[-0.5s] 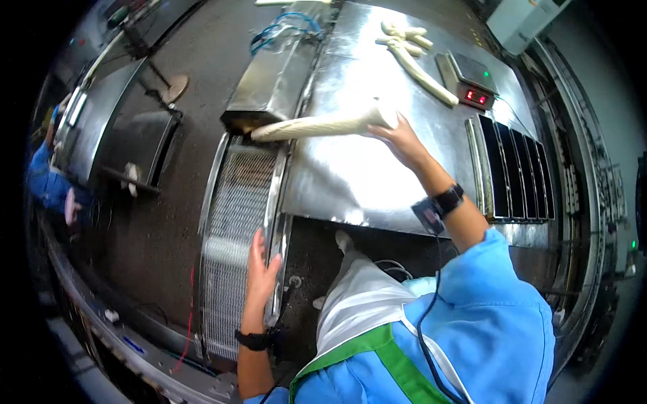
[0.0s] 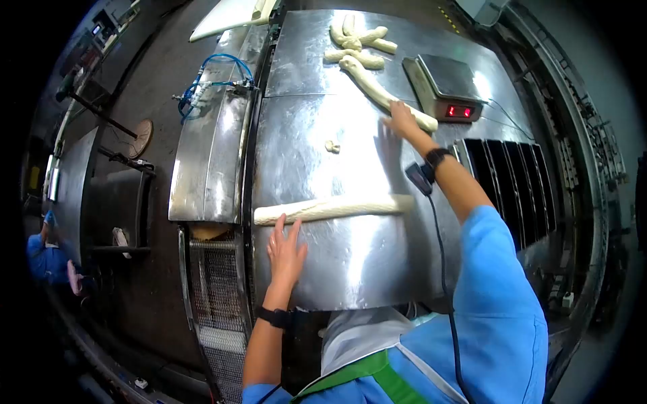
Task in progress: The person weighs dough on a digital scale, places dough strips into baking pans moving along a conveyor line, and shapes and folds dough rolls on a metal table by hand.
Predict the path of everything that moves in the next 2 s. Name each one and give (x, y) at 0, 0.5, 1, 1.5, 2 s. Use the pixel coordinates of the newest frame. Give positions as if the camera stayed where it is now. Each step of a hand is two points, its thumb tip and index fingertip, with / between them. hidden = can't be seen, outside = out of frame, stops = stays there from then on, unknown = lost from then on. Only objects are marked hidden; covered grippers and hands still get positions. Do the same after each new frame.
long dough strip: (334, 208) (333, 204) (326, 219) (331, 221) (329, 224)
curved dough strip: (384, 98) (372, 113) (352, 185) (349, 194) (344, 187)
left hand: (304, 246)/(299, 224) (293, 187)/(310, 187) (338, 209)/(357, 200) (367, 223)/(361, 211) (356, 213)/(354, 202)
right hand: (383, 121)/(391, 104) (395, 122)/(379, 108) (365, 234)/(374, 220) (376, 218)/(378, 221) (377, 205)/(373, 210)

